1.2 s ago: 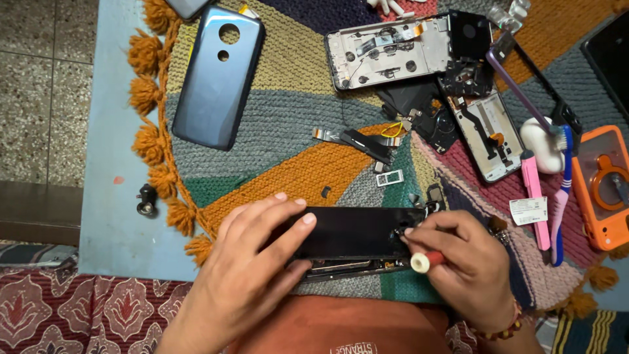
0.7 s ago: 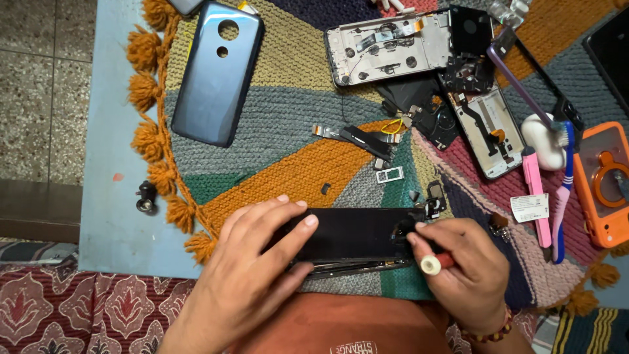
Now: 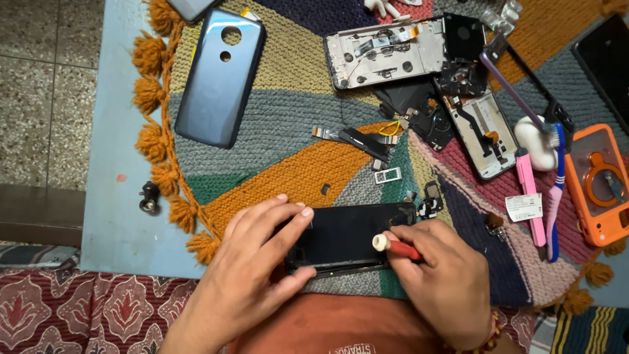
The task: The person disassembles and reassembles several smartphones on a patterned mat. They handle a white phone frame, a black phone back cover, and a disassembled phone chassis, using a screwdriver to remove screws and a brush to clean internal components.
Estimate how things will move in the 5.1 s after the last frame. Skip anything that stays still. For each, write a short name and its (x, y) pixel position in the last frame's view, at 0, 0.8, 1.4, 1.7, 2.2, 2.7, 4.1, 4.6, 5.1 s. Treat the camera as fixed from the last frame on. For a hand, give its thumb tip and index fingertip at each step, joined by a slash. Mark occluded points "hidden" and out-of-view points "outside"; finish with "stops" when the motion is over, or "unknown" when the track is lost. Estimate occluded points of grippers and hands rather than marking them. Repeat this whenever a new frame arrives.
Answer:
black phone back cover: (348, 235) (348, 235) (349, 234) (327, 217) (305, 187) (306, 187) (300, 198) stops
red screwdriver with white cap: (401, 249) (441, 241) (459, 237) (473, 233) (466, 234) (463, 241) (422, 289) (384, 319) (360, 318)
small black phone component: hidden hidden hidden hidden hidden hidden (334, 263) (341, 280) (327, 283)
left hand: (311, 274)/(309, 211) (310, 274)/(306, 211) (309, 275)/(304, 210) (287, 262)/(266, 191) (260, 218)/(248, 167) (261, 187)/(254, 167) (322, 250)/(320, 219) (334, 265)/(342, 245) (310, 301)/(307, 250)
right hand: (389, 247)/(396, 227) (420, 240)/(425, 229) (433, 232)/(434, 228) (445, 228)/(447, 225) (441, 230)/(440, 228) (440, 236)/(440, 231) (381, 280)/(384, 259) (353, 302)/(355, 289) (338, 303)/(341, 291)

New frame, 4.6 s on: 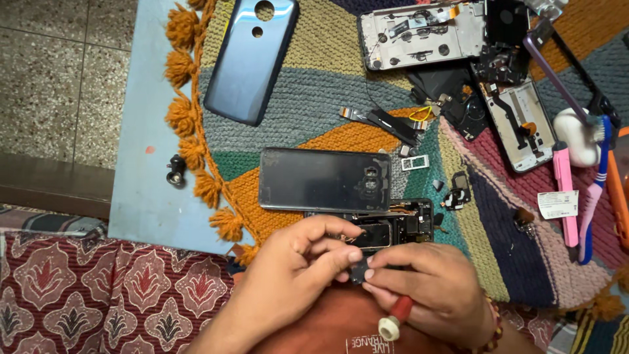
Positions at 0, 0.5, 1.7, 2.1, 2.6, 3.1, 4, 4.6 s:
red screwdriver with white cap: (401, 311) (376, 308) (352, 291) (349, 292) (353, 287) (353, 285) (351, 283) (350, 276)
small black phone component: (359, 269) (343, 271) (326, 259) stops
left hand: (352, 253)/(360, 234) (325, 288)/(324, 237) (315, 271)/(311, 259) (315, 272)/(313, 261) (320, 272)/(324, 248) (324, 266)/(323, 246) (324, 262)/(324, 247) (315, 265)/(327, 246)
right hand: (369, 291)/(373, 278) (353, 292)/(358, 279) (338, 275)/(340, 262) (337, 276)/(337, 259) (338, 275)/(343, 257) (337, 272)/(342, 252) stops

